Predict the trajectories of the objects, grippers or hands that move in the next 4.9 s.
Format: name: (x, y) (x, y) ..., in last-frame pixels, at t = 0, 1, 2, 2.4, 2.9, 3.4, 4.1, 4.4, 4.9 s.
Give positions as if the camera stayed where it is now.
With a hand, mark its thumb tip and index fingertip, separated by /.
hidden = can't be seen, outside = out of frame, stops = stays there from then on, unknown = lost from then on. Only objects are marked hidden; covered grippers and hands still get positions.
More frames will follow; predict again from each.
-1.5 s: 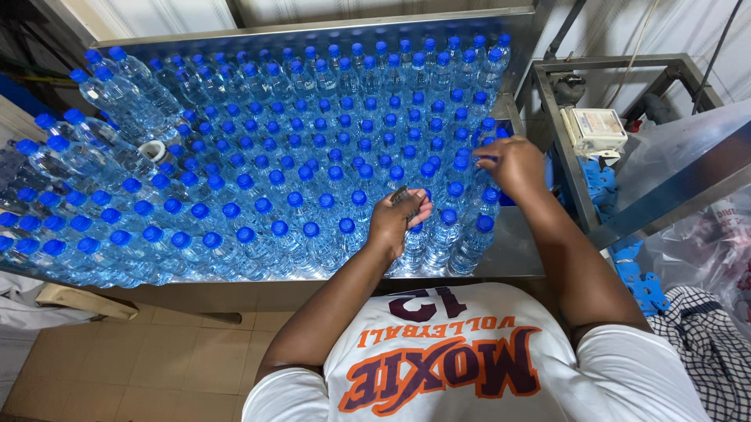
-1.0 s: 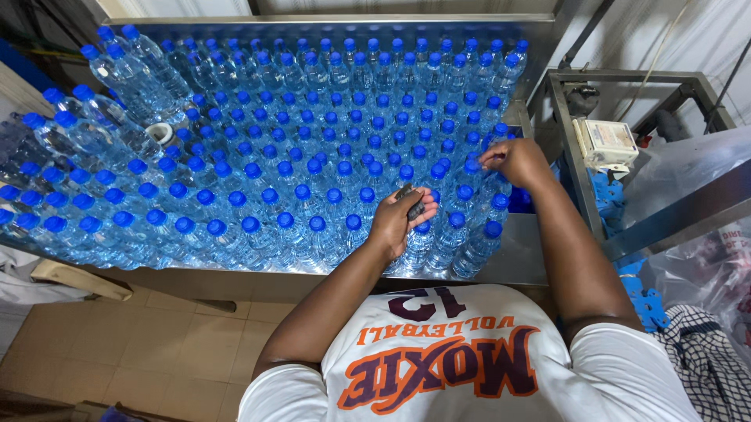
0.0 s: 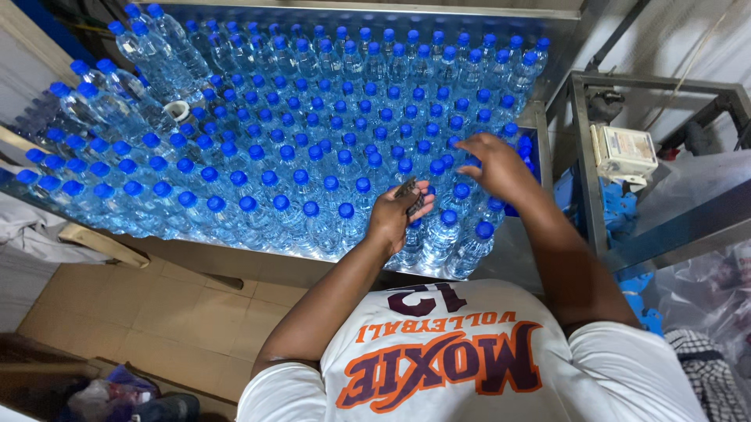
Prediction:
stack of clear plastic cap seals: (411, 197) (405, 195) (378, 188) (382, 193) (383, 193) (380, 199) (370, 198) stops
clear plastic cap seal: hidden hidden hidden hidden (396, 197) (391, 209) (427, 190) (427, 188) (423, 193)
left hand: (416, 192)/(424, 184) (421, 188)/(417, 188) (394, 182)/(392, 180) (400, 190)/(398, 188) (395, 198)/(401, 192) (391, 206)/(401, 200) (380, 195)/(389, 192) stops
right hand: (460, 175)/(456, 148) (459, 168)/(453, 159) (436, 179)/(429, 162) (400, 200)/(399, 185) (397, 205)/(393, 195) (404, 215)/(391, 213) (427, 196)/(429, 189) (427, 189)/(432, 186) (417, 204)/(418, 189)

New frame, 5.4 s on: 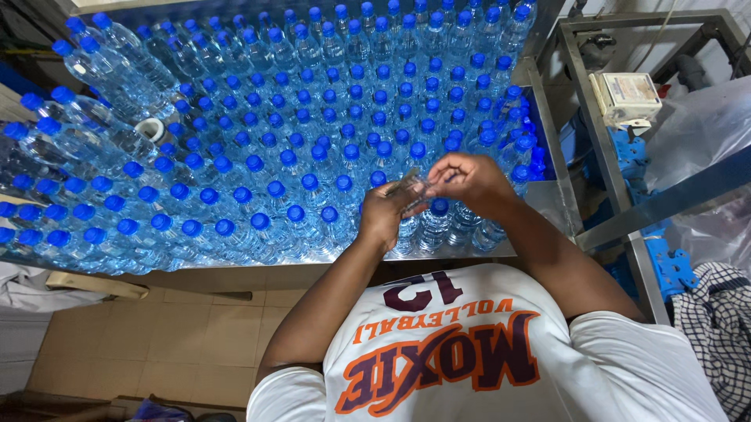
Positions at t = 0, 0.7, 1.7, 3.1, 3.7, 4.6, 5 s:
stack of clear plastic cap seals: (405, 188) (424, 192) (384, 217) (357, 218) (342, 217) (354, 213) (351, 213)
clear plastic cap seal: hidden (445, 195) (430, 207) hidden hidden hidden hidden
left hand: (421, 186)/(419, 181) (439, 197)/(439, 188) (406, 206)/(399, 206) (375, 219)/(376, 216) (347, 220)/(359, 211) (368, 218)/(362, 215) (367, 214)/(362, 212)
right hand: (429, 193)/(428, 177) (462, 195)/(448, 189) (439, 219)/(431, 213) (414, 219)/(417, 209) (399, 222)/(394, 211) (377, 213)/(375, 214) (370, 225)/(370, 218)

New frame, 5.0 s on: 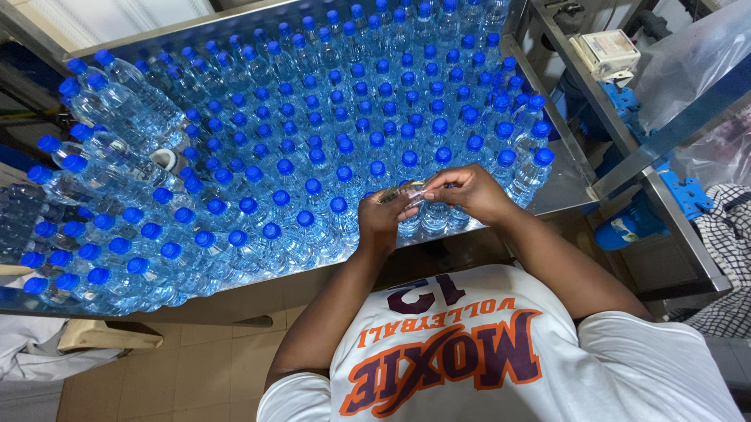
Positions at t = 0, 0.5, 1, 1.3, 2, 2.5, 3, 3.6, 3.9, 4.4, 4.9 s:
stack of clear plastic cap seals: (399, 193) (385, 187) (383, 187) (386, 186) (389, 184) (375, 179) (375, 176) (379, 179) (379, 178) (376, 178) (370, 184)
clear plastic cap seal: (419, 191) (446, 148) (438, 152) (437, 154) hidden hidden hidden hidden hidden hidden hidden
clear plastic cap seal: hidden hidden hidden hidden (410, 177) (426, 123) (437, 119) (436, 130) hidden hidden hidden
clear plastic cap seal: hidden hidden hidden hidden hidden hidden hidden hidden hidden (395, 163) (410, 125)
left hand: (415, 190)/(408, 191) (398, 182)/(394, 181) (395, 181)/(390, 182) (398, 179)/(394, 181) (407, 178)/(400, 179) (394, 172)/(391, 170) (393, 166)/(387, 166) (397, 168)/(392, 169) (396, 168)/(392, 168) (392, 171)/(386, 167) (382, 170)/(380, 170)
right hand: (425, 197)/(423, 191) (451, 155)/(450, 146) (437, 160)/(431, 146) (441, 168)/(437, 158) (412, 172)/(411, 166) (431, 128)/(425, 125) (440, 126)/(435, 120) (437, 140)/(430, 129) (414, 154)/(405, 137) (400, 162)/(397, 155) (418, 128)/(415, 124)

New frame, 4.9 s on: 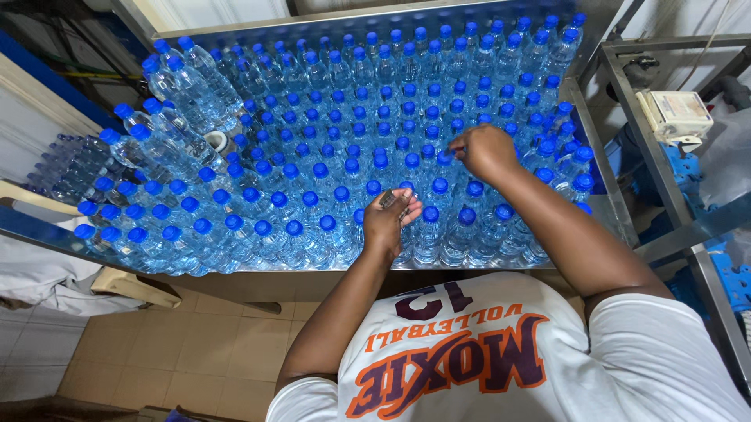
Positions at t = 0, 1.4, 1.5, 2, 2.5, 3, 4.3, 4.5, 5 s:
stack of clear plastic cap seals: (395, 203) (394, 209) (394, 208) (390, 215) (386, 227) (391, 231) (418, 229) (419, 228) (396, 233)
clear plastic cap seal: hidden hidden hidden (407, 213) (444, 185) (436, 180) hidden hidden hidden
left hand: (410, 191)/(408, 191) (410, 203)/(405, 201) (411, 203)/(405, 199) (401, 211)/(401, 208) (406, 223)/(402, 222) (398, 215)/(404, 218) (438, 218)/(433, 216) (434, 219)/(430, 215) (405, 220)/(405, 222)
right hand: (456, 156)/(454, 152) (414, 210)/(408, 197) (417, 202)/(412, 196) (420, 213)/(409, 208) (449, 193)/(448, 185) (435, 189)/(433, 176) (444, 216)/(445, 208) (452, 220)/(451, 211) (444, 217)/(442, 212)

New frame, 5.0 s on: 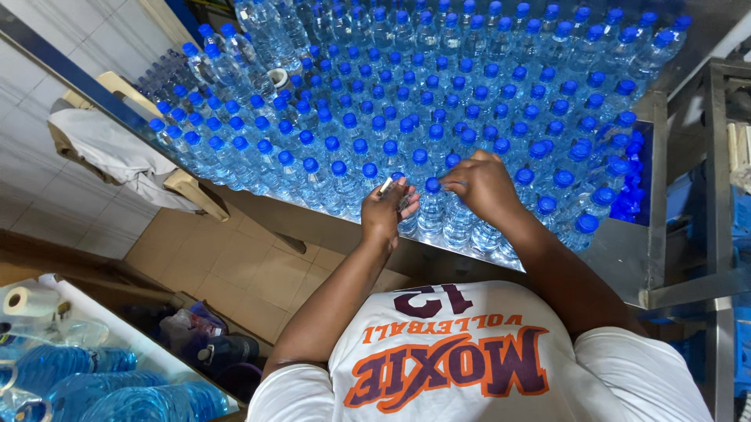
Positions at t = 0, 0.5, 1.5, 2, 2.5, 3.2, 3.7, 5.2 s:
stack of clear plastic cap seals: (393, 191) (381, 201) (380, 175) (372, 183) (355, 160) (361, 155) (362, 161) (353, 146)
clear plastic cap seal: hidden hidden hidden (382, 189) (399, 177) (399, 178) hidden hidden
left hand: (404, 180)/(406, 184) (394, 187)/(392, 192) (397, 182)/(392, 178) (379, 188)/(383, 183) (363, 164)/(369, 162) (367, 156)/(374, 154) (374, 163)/(377, 164) (360, 147)/(366, 147)
right hand: (443, 189)/(443, 184) (431, 196)/(420, 187) (382, 192)/(390, 176) (380, 186)/(378, 183) (398, 184)/(400, 173) (394, 192)/(395, 182) (366, 166)/(369, 159) (414, 160)/(419, 134)

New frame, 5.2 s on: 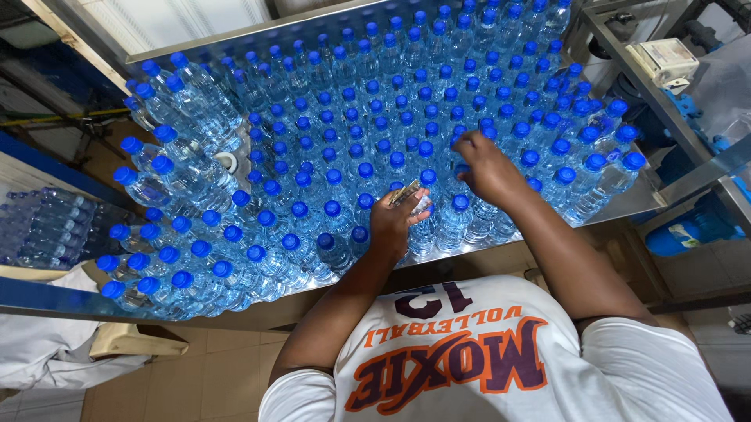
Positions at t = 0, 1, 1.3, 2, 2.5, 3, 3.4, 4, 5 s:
stack of clear plastic cap seals: (408, 195) (407, 195) (410, 191) (394, 195) (391, 197) stops
clear plastic cap seal: hidden hidden (430, 187) (455, 145) (455, 138) (466, 135) (456, 139) (453, 145) hidden
left hand: (422, 192)/(419, 189) (423, 189)/(417, 187) (427, 188)/(419, 188) (413, 189)/(407, 188) (405, 190)/(400, 190) (403, 190)/(398, 189) (400, 190)/(395, 190) (395, 190)/(391, 191) (402, 192)/(393, 191)
right hand: (458, 180)/(454, 154) (458, 181)/(446, 165) (433, 187)/(429, 184) (456, 152)/(452, 144) (453, 143)/(452, 136) (468, 137)/(468, 130) (462, 143)/(457, 136) (453, 156)/(448, 144) (417, 178)/(407, 179)

